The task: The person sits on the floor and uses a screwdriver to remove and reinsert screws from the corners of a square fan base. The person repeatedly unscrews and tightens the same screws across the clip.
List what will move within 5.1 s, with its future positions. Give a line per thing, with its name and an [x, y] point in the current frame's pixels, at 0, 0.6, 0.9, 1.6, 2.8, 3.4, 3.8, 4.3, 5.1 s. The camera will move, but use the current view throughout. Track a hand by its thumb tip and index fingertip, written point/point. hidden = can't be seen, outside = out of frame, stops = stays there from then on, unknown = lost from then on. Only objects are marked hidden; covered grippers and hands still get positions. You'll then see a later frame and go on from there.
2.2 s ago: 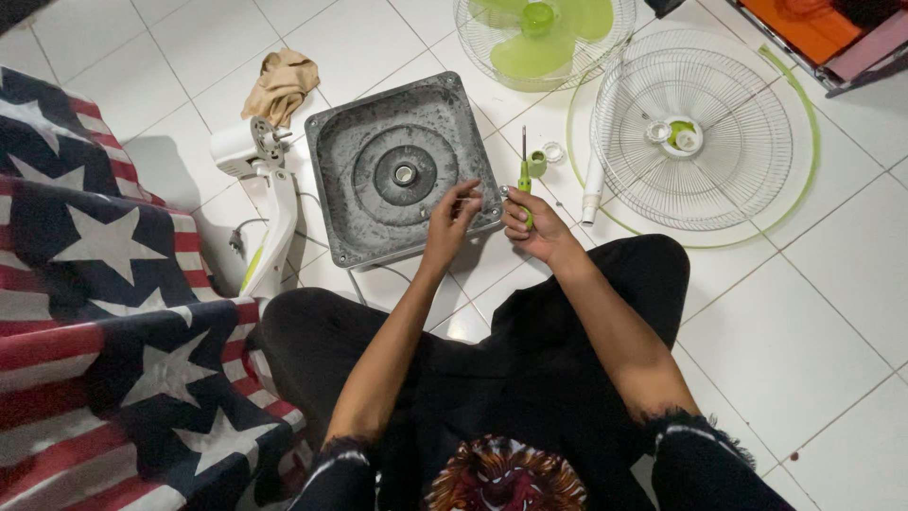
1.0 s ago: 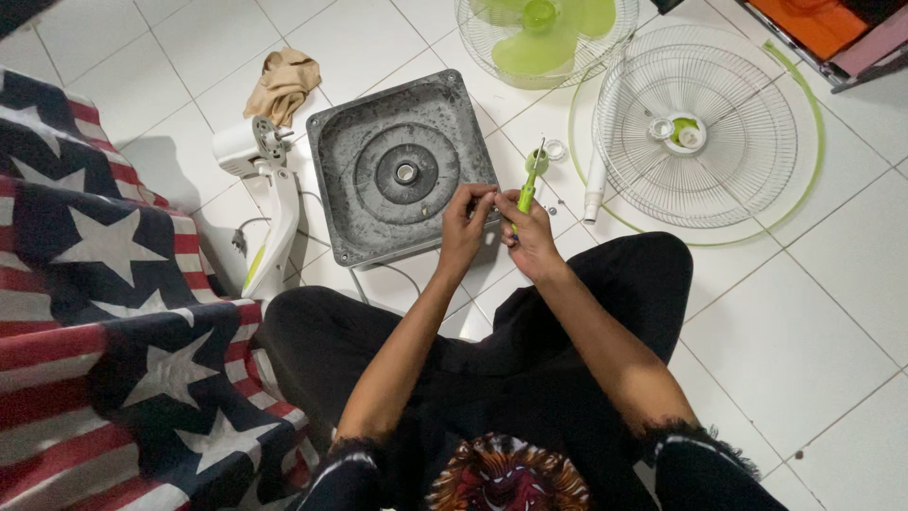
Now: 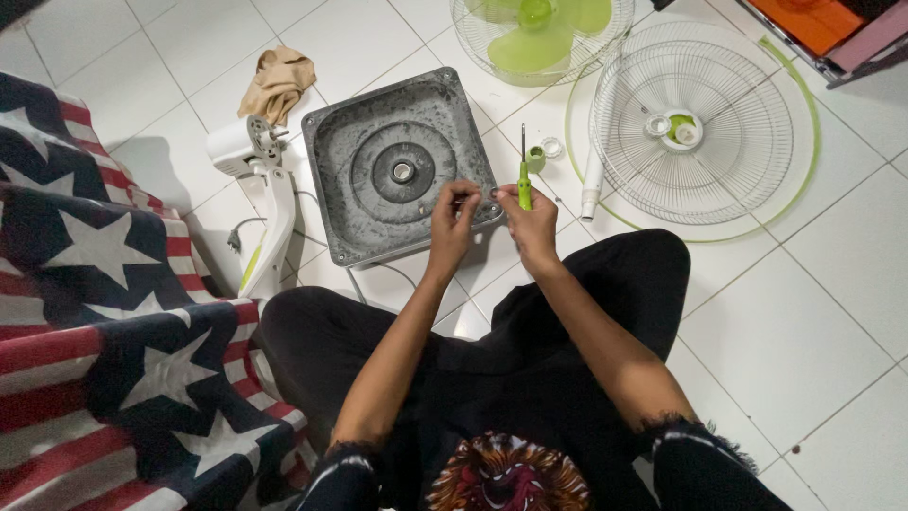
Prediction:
green-handled screwdriver: [524, 182] [521, 188] [507, 186] [511, 189] [534, 218] [528, 219] [529, 219] [533, 220] [540, 207]
small metal screw: [477, 193] hidden hidden hidden [461, 187] [466, 193] [467, 203] [479, 208] [495, 198]
left hand: [477, 196]/[474, 191] [450, 225]/[445, 208] [453, 235]/[447, 214] [455, 236]/[448, 217] [461, 193]/[458, 183] [463, 200]/[462, 188] [466, 208]/[465, 199] [479, 215]/[480, 204] [479, 228]/[477, 207]
right hand: [499, 194]/[500, 192] [507, 206]/[507, 207] [498, 205]/[500, 207] [498, 211]/[509, 212] [534, 228]/[534, 208] [526, 229]/[524, 212] [534, 224]/[531, 216] [553, 215]/[549, 226] [543, 215]/[544, 200]

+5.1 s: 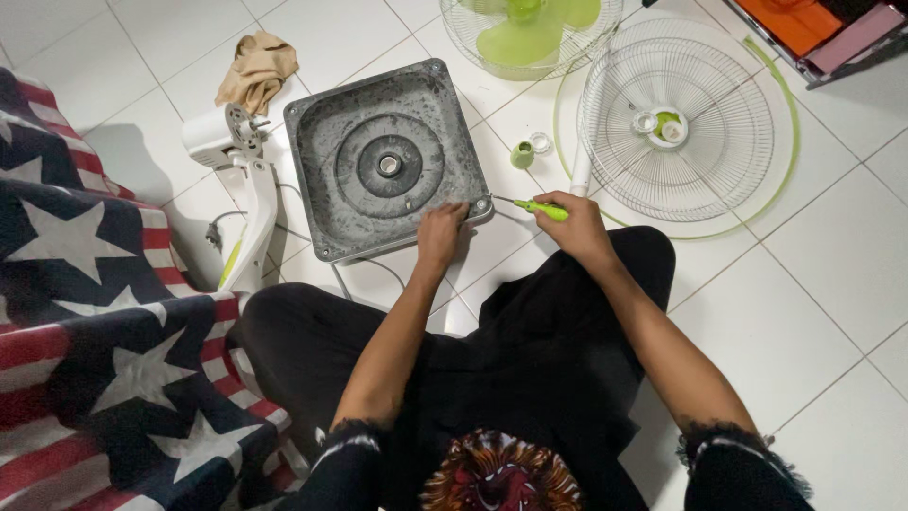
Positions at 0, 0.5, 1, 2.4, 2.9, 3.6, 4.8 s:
green-handled screwdriver: [533, 206] [528, 215] [523, 226] [518, 227] [518, 226] [512, 216] [508, 214]
small metal screw: [488, 196] [488, 208] [485, 219] stops
left hand: [470, 226]/[467, 204] [473, 225]/[467, 218] [469, 230]/[463, 228] stops
right hand: [536, 214]/[537, 199] [529, 220]/[530, 207] [525, 231]/[527, 219] [519, 232]/[522, 221] [519, 232]/[522, 222] [494, 209]/[507, 196] [485, 214]/[506, 211]

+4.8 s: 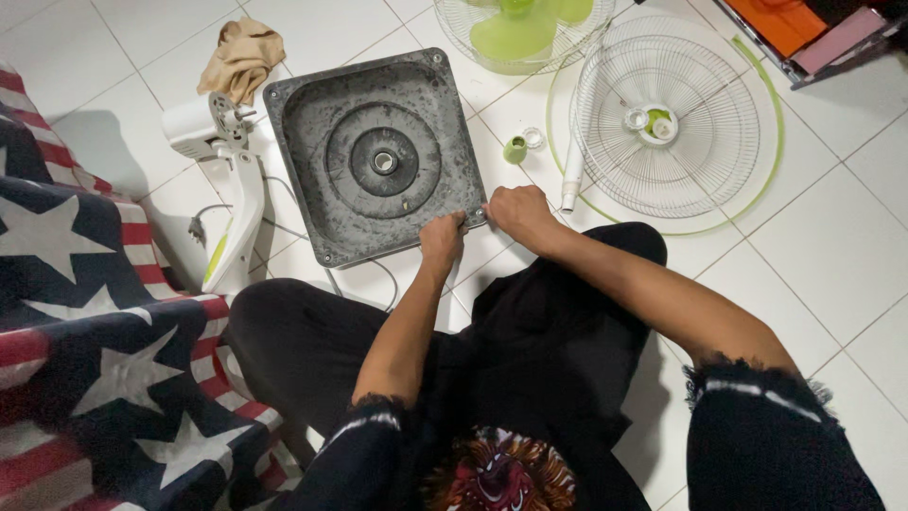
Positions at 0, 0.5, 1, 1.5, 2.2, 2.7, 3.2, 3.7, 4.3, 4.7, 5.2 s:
right hand: [482, 210]/[503, 207] [493, 221]/[506, 219] [496, 219]/[506, 219] [495, 216]/[495, 209] [496, 215]/[499, 208] [496, 214]/[497, 208] [496, 219]/[506, 206] [491, 196]/[521, 191] [496, 214]/[505, 214] [494, 223]/[513, 200] [497, 214]/[499, 213]

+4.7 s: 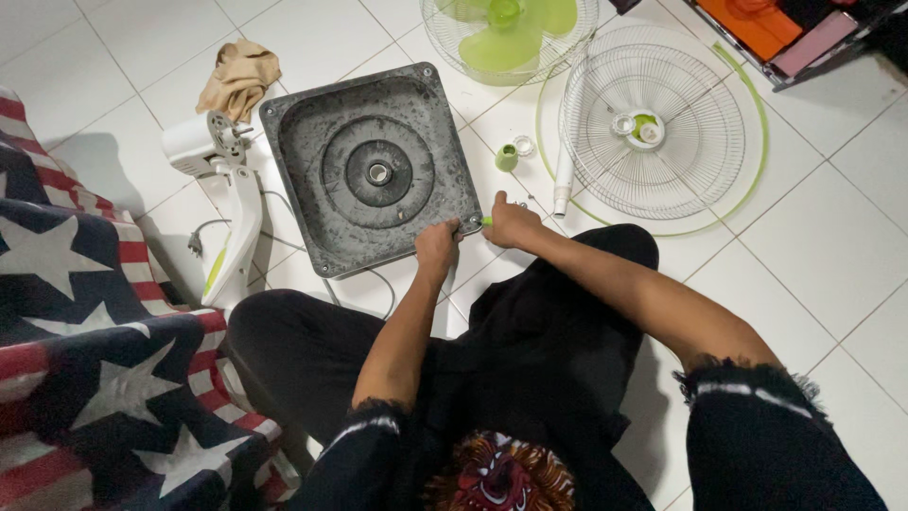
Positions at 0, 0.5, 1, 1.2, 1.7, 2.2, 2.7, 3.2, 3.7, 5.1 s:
right hand: [487, 229]/[505, 206] [489, 220]/[491, 219] [486, 225]/[523, 214] [491, 222]/[493, 216] [485, 210]/[497, 223] [484, 225]/[490, 226] [487, 232]/[496, 203] [489, 210]/[504, 219] [485, 224]/[490, 225] [490, 226]/[490, 209]

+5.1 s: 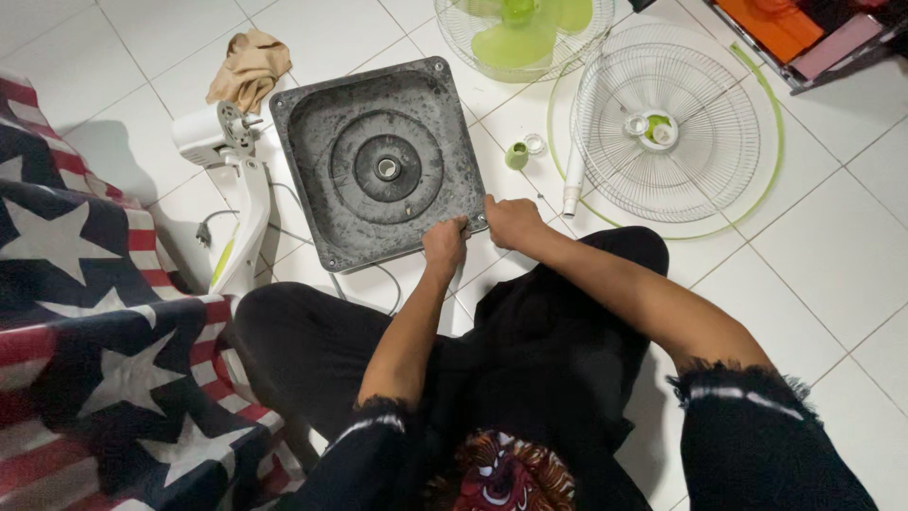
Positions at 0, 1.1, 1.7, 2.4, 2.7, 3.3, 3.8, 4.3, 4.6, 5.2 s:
right hand: [498, 224]/[498, 208] [494, 222]/[501, 220] [495, 218]/[501, 218] [494, 215]/[496, 211] [498, 218]/[507, 223] [495, 217]/[500, 219] [500, 222]/[505, 206] [491, 224]/[502, 222] [493, 233]/[502, 207] [493, 209]/[509, 224]

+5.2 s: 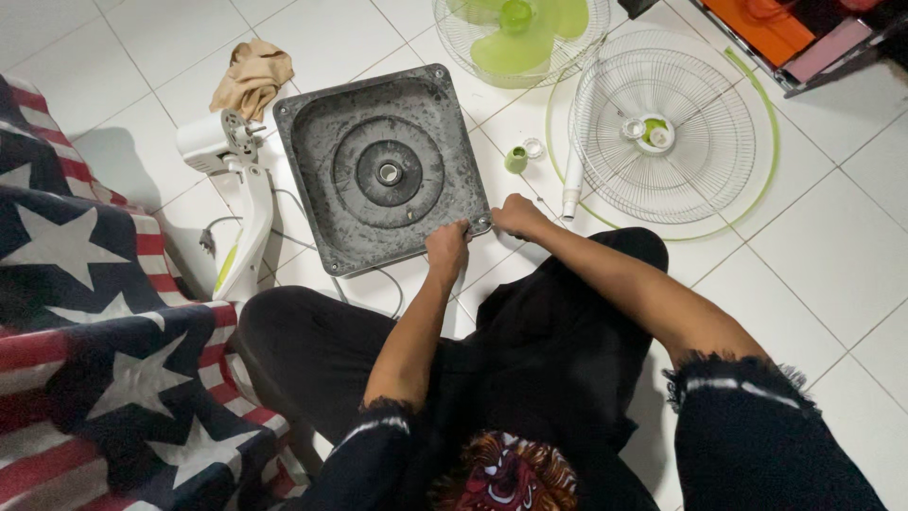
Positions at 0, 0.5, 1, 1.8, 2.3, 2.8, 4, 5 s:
right hand: [494, 212]/[511, 227] [500, 229]/[505, 224] [493, 224]/[493, 215] [500, 228]/[507, 231] [498, 234]/[504, 230] [496, 225]/[500, 219] [502, 230]/[504, 226] [491, 228]/[506, 233]

